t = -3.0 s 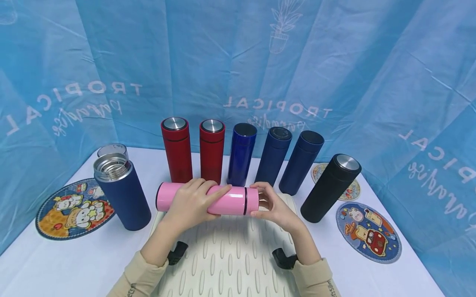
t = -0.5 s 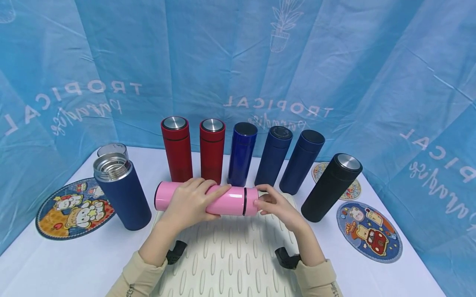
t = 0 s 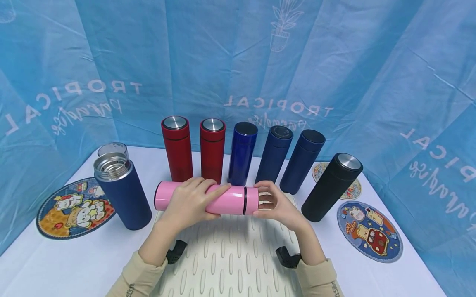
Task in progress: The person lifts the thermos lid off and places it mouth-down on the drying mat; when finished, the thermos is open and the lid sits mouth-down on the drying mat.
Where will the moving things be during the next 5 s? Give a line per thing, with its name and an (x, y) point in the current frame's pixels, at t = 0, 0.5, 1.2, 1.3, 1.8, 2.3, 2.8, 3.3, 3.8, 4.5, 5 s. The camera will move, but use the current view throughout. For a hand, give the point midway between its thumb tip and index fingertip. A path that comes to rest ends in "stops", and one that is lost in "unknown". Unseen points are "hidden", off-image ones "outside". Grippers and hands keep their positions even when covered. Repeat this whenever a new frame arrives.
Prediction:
pink thermos body: (200, 198) (200, 198) (200, 198) (200, 198) (200, 198) (200, 198) (200, 199) (201, 198) (197, 183) (176, 163) (163, 168)
pink thermos lid: (253, 201) (252, 200) (253, 201) (253, 201) (254, 202) (254, 202) (254, 202) (263, 197) stops
right hand: (249, 198) (249, 188) (248, 196) (247, 198) (249, 189) (246, 194) (247, 202) (256, 200) stops

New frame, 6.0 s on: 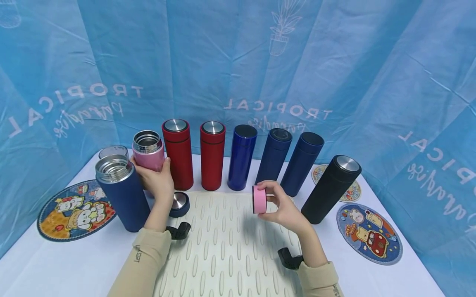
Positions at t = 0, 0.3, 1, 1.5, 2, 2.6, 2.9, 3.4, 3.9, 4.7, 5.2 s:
pink thermos lid: (259, 199) (258, 200) (251, 198) (227, 195) (208, 198) (201, 204) stops
right hand: (253, 200) (253, 201) (245, 198) (218, 194) (200, 197) (194, 201) (193, 202) (202, 194) (225, 187) (261, 187) (271, 188)

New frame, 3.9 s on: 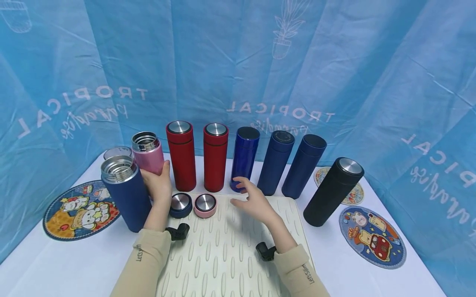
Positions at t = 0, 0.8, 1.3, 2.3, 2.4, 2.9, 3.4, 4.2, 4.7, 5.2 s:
red thermos body: (183, 162) (183, 162) (183, 162) (183, 162) (183, 162) (183, 161) (182, 161) (182, 166) (188, 170) (196, 178)
red thermos lid: (180, 131) (180, 131) (180, 131) (180, 131) (180, 131) (180, 131) (180, 131) (179, 135) (195, 142) (232, 164)
left hand: (148, 162) (148, 162) (152, 158) (183, 154) (182, 153) (178, 151) (177, 151) (176, 153) (185, 160) (206, 175)
right hand: (227, 188) (263, 189) (273, 189) (274, 194) (274, 194) unknown

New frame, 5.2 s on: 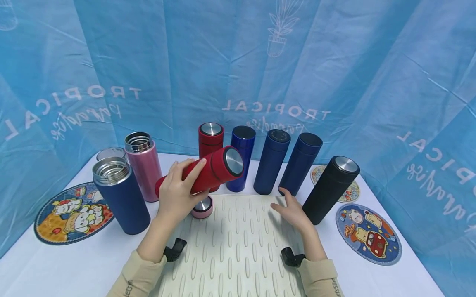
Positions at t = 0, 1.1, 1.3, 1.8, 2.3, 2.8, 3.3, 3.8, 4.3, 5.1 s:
red thermos body: (191, 178) (207, 199) (207, 199) (206, 199) (204, 200) (204, 203) stops
red thermos lid: (228, 163) (258, 201) (259, 202) (257, 202) stops
left hand: (201, 176) (224, 201) (225, 202) (224, 203) (222, 203) stops

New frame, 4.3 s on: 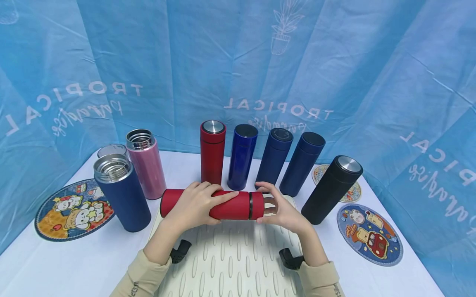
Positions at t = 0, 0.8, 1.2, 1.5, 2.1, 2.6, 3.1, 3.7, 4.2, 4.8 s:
red thermos body: (205, 205) (204, 203) (203, 202) (203, 202) (203, 203) (203, 203) (206, 204) (205, 202) (206, 201) (203, 183)
red thermos lid: (257, 206) (257, 204) (257, 202) (257, 203) (257, 203) (258, 203) (261, 207) (262, 203) stops
left hand: (223, 208) (223, 206) (221, 205) (222, 205) (222, 206) (222, 206) (225, 207) (221, 205) (222, 204) (211, 180)
right hand: (251, 200) (252, 196) (250, 199) (256, 187) (253, 197) (253, 194) (253, 194) (254, 197) stops

